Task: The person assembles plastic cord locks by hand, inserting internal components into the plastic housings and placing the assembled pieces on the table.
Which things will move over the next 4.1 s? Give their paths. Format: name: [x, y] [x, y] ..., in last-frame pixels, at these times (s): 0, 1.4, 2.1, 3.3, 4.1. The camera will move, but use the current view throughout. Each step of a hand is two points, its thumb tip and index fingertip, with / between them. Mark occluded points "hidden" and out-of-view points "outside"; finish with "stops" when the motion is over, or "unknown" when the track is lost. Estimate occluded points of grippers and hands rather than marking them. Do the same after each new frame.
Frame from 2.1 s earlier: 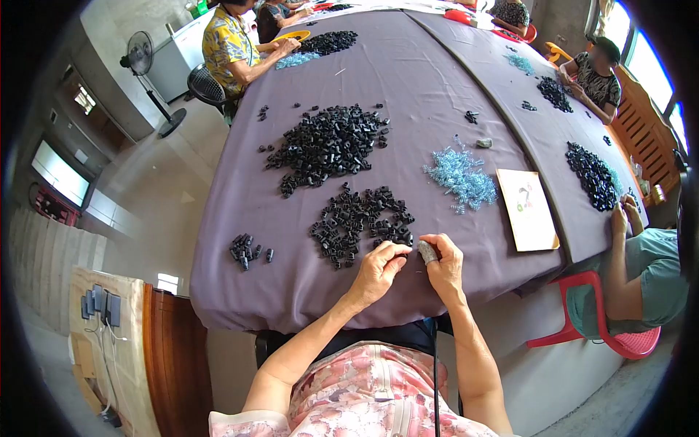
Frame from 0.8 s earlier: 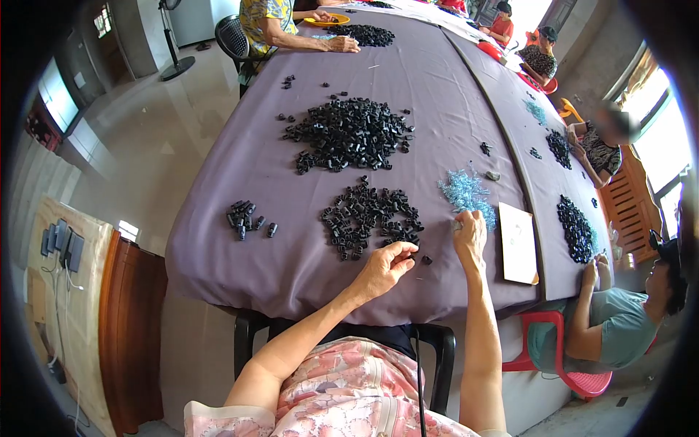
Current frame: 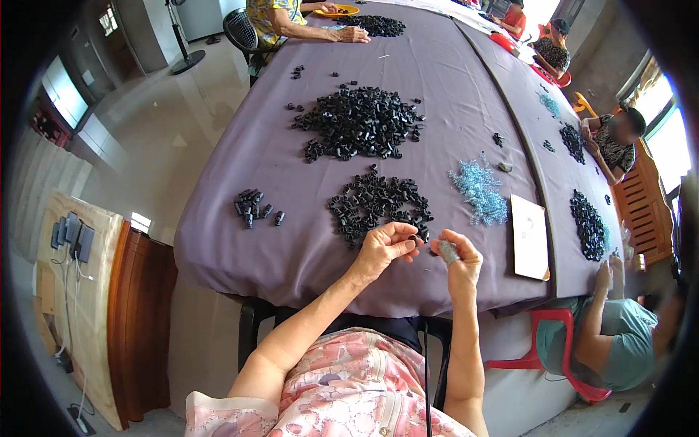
black cord lock housing: [418, 240] [424, 247] [423, 254] [386, 223] [361, 224]
left hand: [413, 243]/[416, 232] [416, 252]/[421, 241] [420, 256]/[422, 251] [378, 224]/[384, 218] [352, 224]/[359, 214]
right hand: [442, 244]/[443, 233] [432, 257]/[433, 248] [434, 264]/[430, 252] [427, 261]/[423, 249] [393, 234]/[387, 222]

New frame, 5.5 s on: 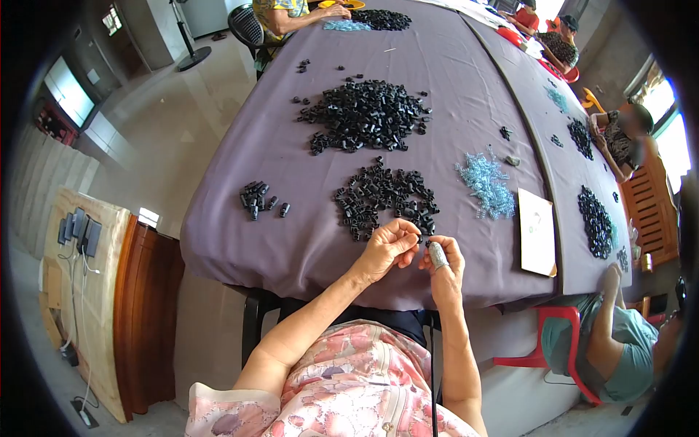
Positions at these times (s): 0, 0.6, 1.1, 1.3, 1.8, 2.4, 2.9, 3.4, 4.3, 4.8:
black cord lock housing: [421, 238] [423, 244] [423, 248] [423, 248] [422, 249] [423, 254] [421, 254] [420, 258] [431, 249] [436, 245]
left hand: [414, 235]/[417, 234] [419, 239]/[421, 239] [420, 244]/[422, 244] [421, 248]/[421, 246] [419, 249]/[419, 247] [419, 250]/[419, 250] [418, 252]/[417, 253] [419, 257]/[417, 259] [418, 247]/[418, 241] [415, 240]/[417, 240]
right hand: [434, 248]/[431, 240] [431, 249]/[427, 243] [429, 250]/[427, 247] [427, 251]/[427, 249] [426, 254]/[426, 252] [425, 257]/[432, 258] [423, 258]/[432, 260] [419, 263]/[428, 264] [410, 263]/[412, 243] [421, 253]/[435, 239]

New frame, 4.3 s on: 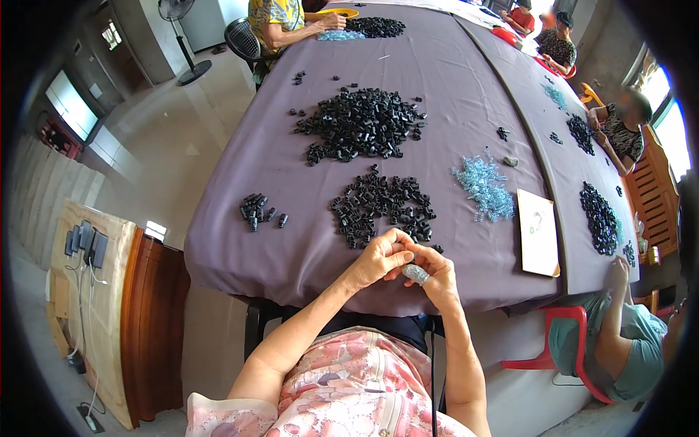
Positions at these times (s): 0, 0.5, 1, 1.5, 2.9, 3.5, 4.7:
black cord lock housing: [426, 255] [432, 250] [444, 247] [414, 258] hidden hidden [294, 232]
left hand: [412, 253]/[413, 247] [409, 246]/[412, 246] [409, 246]/[413, 246] [413, 255]/[415, 248] [303, 214]/[301, 213] [331, 162]/[331, 160] [338, 182]/[336, 172]
right hand: [406, 269]/[407, 249] [416, 259]/[430, 245] [428, 254]/[445, 245] [407, 267]/[417, 251] [418, 260]/[417, 248] [419, 263]/[416, 248] [475, 232]/[476, 221]

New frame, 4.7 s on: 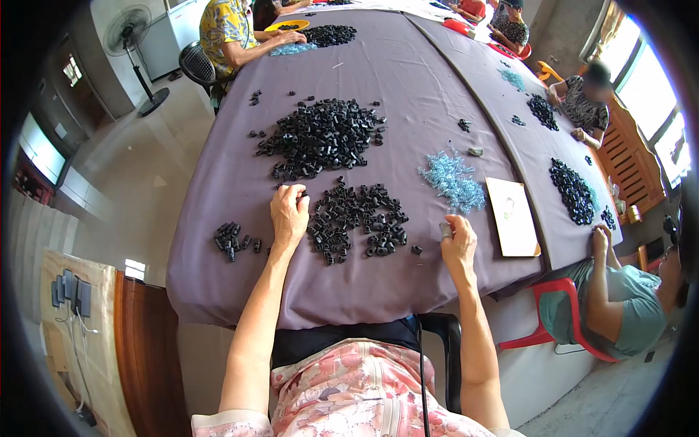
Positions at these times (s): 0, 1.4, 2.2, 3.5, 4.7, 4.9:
black cord lock housing: [416, 250] [416, 250] [415, 247] [377, 257] [376, 257] [370, 254]
left hand: [306, 199]/[303, 190] [324, 190]/[323, 190] [409, 253]/[417, 242] [370, 252]/[372, 246] [369, 254]/[369, 256] [362, 252]/[363, 253]
right hand: [449, 228]/[449, 217] [446, 235]/[446, 235] [444, 250]/[441, 234] [400, 264]/[395, 250] [387, 266]/[386, 255] [375, 273]/[372, 259]

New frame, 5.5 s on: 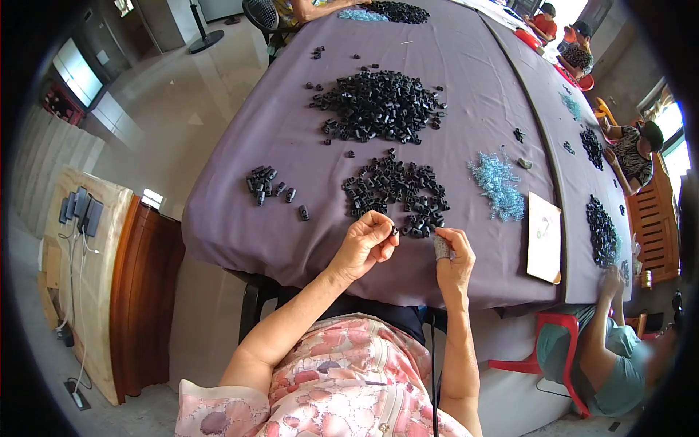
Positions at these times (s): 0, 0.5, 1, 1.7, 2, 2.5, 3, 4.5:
black cord lock housing: [394, 232] [393, 229] [399, 232] [411, 242] [410, 243] [409, 250] stops
black cord lock plunger: hidden hidden [425, 226] [414, 243] [412, 244] [411, 251] hidden hidden
left hand: [385, 225]/[388, 226] [384, 222]/[387, 224] [392, 226]/[393, 225] [405, 238]/[408, 235] [405, 241]/[408, 237] [406, 247]/[404, 246] [406, 251]/[405, 251] [409, 249]/[406, 252]
right hand: [441, 243]/[440, 231] [415, 226]/[411, 213] [433, 236]/[431, 223] [418, 248]/[417, 241] [416, 249]/[416, 244] [417, 254]/[417, 250] [412, 258]/[418, 257] [411, 259]/[420, 258]

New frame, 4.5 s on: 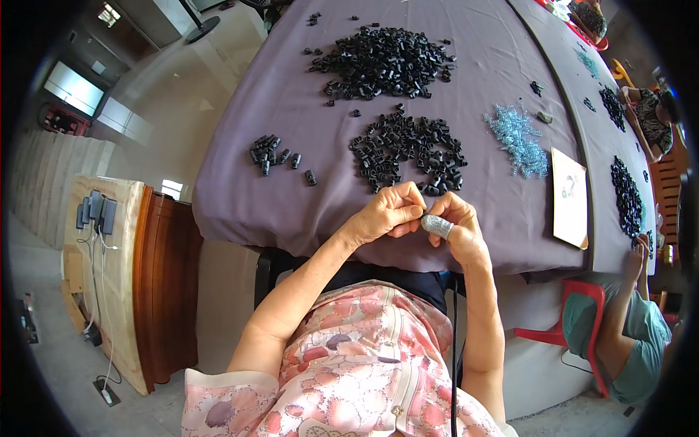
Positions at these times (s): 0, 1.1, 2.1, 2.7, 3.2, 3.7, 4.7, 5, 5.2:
black cord lock housing: [424, 213] hidden [420, 193] hidden hidden hidden hidden hidden hidden
small pile of black cord locks: [271, 154] [271, 154] [271, 154] [271, 154] [280, 150] [293, 149] [280, 158] [282, 157] [289, 165]
left hand: [424, 209]/[420, 212] [426, 206]/[425, 198] [415, 200]/[413, 189] [302, 168]/[301, 163] [304, 156]/[281, 133] [308, 155]/[298, 137] [295, 164]/[287, 159] [291, 164]/[289, 162] [291, 173]/[295, 167]
right hand: [427, 219]/[437, 218] [414, 227]/[415, 202] [407, 221]/[422, 194] [415, 219]/[417, 203] [413, 220]/[415, 204] stops

